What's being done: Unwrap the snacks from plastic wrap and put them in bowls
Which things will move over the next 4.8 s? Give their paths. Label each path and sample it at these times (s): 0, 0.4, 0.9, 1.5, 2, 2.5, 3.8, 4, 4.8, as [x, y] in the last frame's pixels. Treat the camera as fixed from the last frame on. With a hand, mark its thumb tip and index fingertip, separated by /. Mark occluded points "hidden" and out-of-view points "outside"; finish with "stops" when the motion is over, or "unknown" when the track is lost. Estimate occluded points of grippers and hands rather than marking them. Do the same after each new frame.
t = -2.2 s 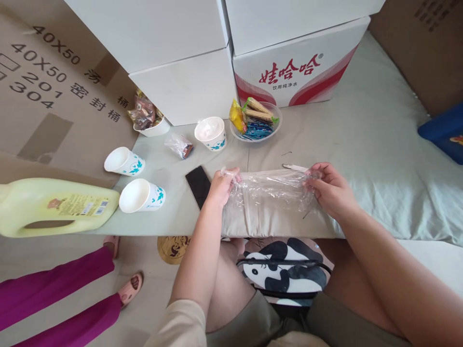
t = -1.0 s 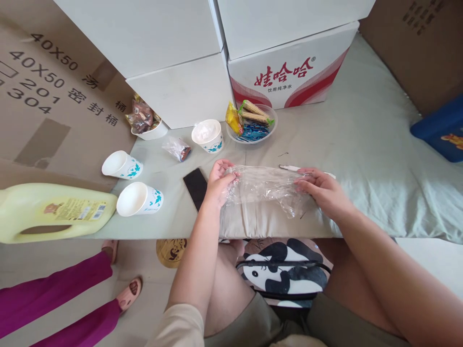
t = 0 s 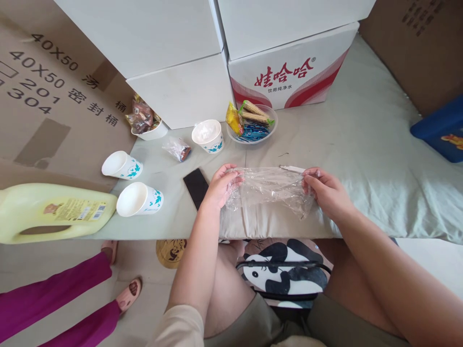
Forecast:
clear plastic wrap sheet: [270, 188] [269, 190] [269, 190] [269, 190] [269, 191] [269, 187] [275, 191] [276, 191] [281, 205]
left hand: [239, 173]/[234, 168] [240, 173]/[235, 170] [239, 173]/[235, 171] [239, 174]/[235, 172] [239, 174]/[235, 172] [239, 171]/[230, 170] [248, 182]/[271, 180] [270, 190]/[270, 183] [264, 185]/[261, 193]
right hand: [301, 175]/[303, 177] [298, 178]/[300, 181] [297, 178]/[300, 182] [298, 178]/[300, 182] [297, 178]/[300, 181] [300, 176]/[301, 176] [286, 185]/[289, 188] [287, 183]/[288, 182] [302, 181]/[296, 189]

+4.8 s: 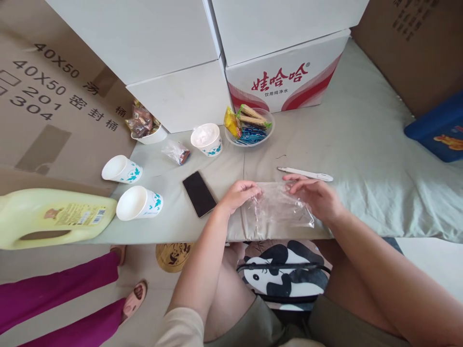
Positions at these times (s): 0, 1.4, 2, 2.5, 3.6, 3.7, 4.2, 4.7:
clear plastic wrap sheet: [279, 206] [276, 191] [283, 187] [207, 177] hidden hidden hidden hidden
clear plastic wrap sheet: [174, 152] [174, 152] [174, 152] [174, 152] hidden hidden [179, 152] [158, 141]
blue and brown snack packets: [180, 155] [180, 155] [180, 155] [180, 155] hidden hidden [186, 153] [163, 142]
left hand: [262, 187]/[259, 195] [258, 187]/[254, 183] [285, 191]/[283, 176] [203, 172]/[200, 177] [226, 144]/[226, 140] [220, 142]/[222, 141] [190, 157]/[180, 152] [174, 147]/[163, 138]
right hand: [299, 183]/[293, 190] [296, 180]/[296, 184] [282, 188]/[285, 190] [281, 183]/[279, 183] [276, 182]/[274, 186] [276, 184]/[273, 186] stops

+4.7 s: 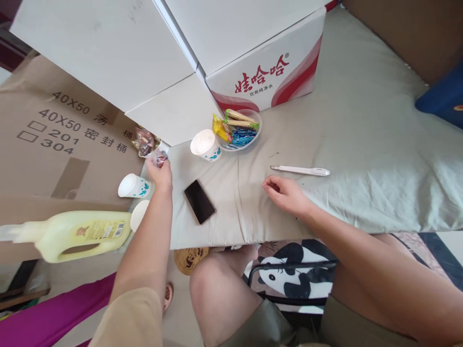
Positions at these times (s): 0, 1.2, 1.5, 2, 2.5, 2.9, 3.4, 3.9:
clear plastic wrap sheet: [159, 157] [244, 176] [248, 178] [254, 177] [245, 174] [240, 180] [253, 186] [256, 183]
blue and brown snack packets: [160, 159] [244, 176] [248, 178] [254, 177] [245, 175] [246, 182] [257, 187] [266, 185]
white utility knife: [301, 171] [299, 170] [301, 170] [274, 183] [306, 163] [305, 168] stops
left hand: [172, 161]/[162, 154] [246, 179]/[226, 167] [250, 183]/[238, 167] [259, 185]/[245, 163] [246, 177]/[236, 165] [221, 174]/[220, 168] [245, 178]/[246, 180] [225, 178]/[227, 176]
right hand: [266, 189]/[266, 192] [287, 178]/[283, 173] [300, 172]/[297, 169] [276, 184]/[269, 183] [306, 167]/[301, 164] [305, 169]/[303, 162] [277, 189]/[265, 180] [305, 171]/[293, 170]

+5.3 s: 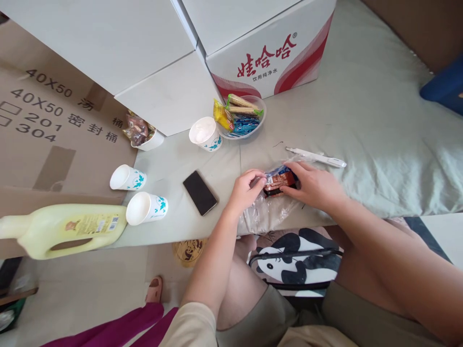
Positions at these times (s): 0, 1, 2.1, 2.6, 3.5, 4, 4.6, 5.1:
clear plastic wrap sheet: [269, 198] [280, 190] [266, 195] [287, 198] [269, 179] [266, 177] [271, 183] [288, 232]
blue and brown snack packets: [280, 180] [298, 136] [241, 126] stops
left hand: [265, 179]/[266, 178] [234, 167]/[237, 172] [242, 168]/[244, 170] [254, 186]/[252, 177] [224, 164]/[216, 157] [229, 173]/[223, 160] [219, 164]/[220, 170] [259, 180]/[256, 186]
right hand: [281, 186]/[282, 164] [293, 153]/[288, 129] [288, 170]/[289, 171] [323, 142]/[318, 131] [313, 149]/[323, 136] [306, 163]/[303, 153] [318, 152]/[316, 155] [279, 202]/[269, 187]

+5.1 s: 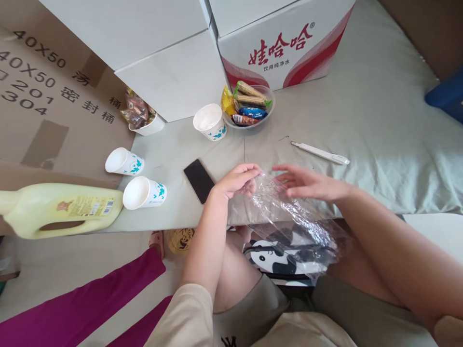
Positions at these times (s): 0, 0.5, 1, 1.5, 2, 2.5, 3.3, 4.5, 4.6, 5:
clear plastic wrap sheet: [289, 222] [272, 175] [270, 182] [277, 175] [270, 176] [274, 168] [283, 157] [204, 120] [200, 117] hidden
left hand: [264, 170]/[260, 176] [257, 157]/[275, 162] [266, 168]/[262, 164] [254, 176]/[252, 179] [257, 167]/[246, 149] [262, 168]/[262, 163] [245, 157]/[237, 148] [201, 134]/[197, 134] [199, 122]/[198, 119] [217, 119]/[216, 115]
right hand: [284, 191]/[273, 178] [283, 162]/[288, 164] [282, 170]/[283, 165] [295, 170]/[300, 173] [287, 168]/[292, 146] [287, 166]/[287, 167] [297, 159]/[305, 148] [278, 171]/[277, 172] stops

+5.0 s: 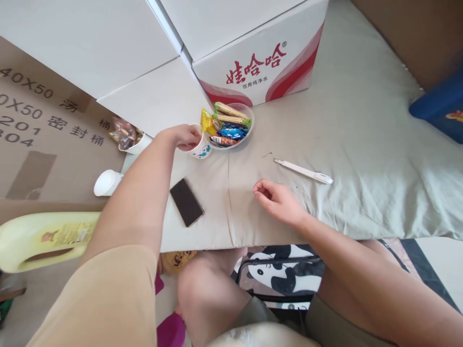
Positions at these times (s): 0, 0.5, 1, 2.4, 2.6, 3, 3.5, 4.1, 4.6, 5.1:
white square bowl: [136, 145] [136, 145] [135, 146] [152, 149] [159, 154] [153, 155] [64, 150] [105, 138] [114, 161] [111, 151]
pile of plastic-wrapped snacks: [124, 133] [124, 133] [122, 133] hidden hidden hidden [151, 158] stops
right hand: [256, 196]/[255, 198] [254, 198]/[256, 201] [256, 204]/[260, 207] [252, 203]/[255, 207] stops

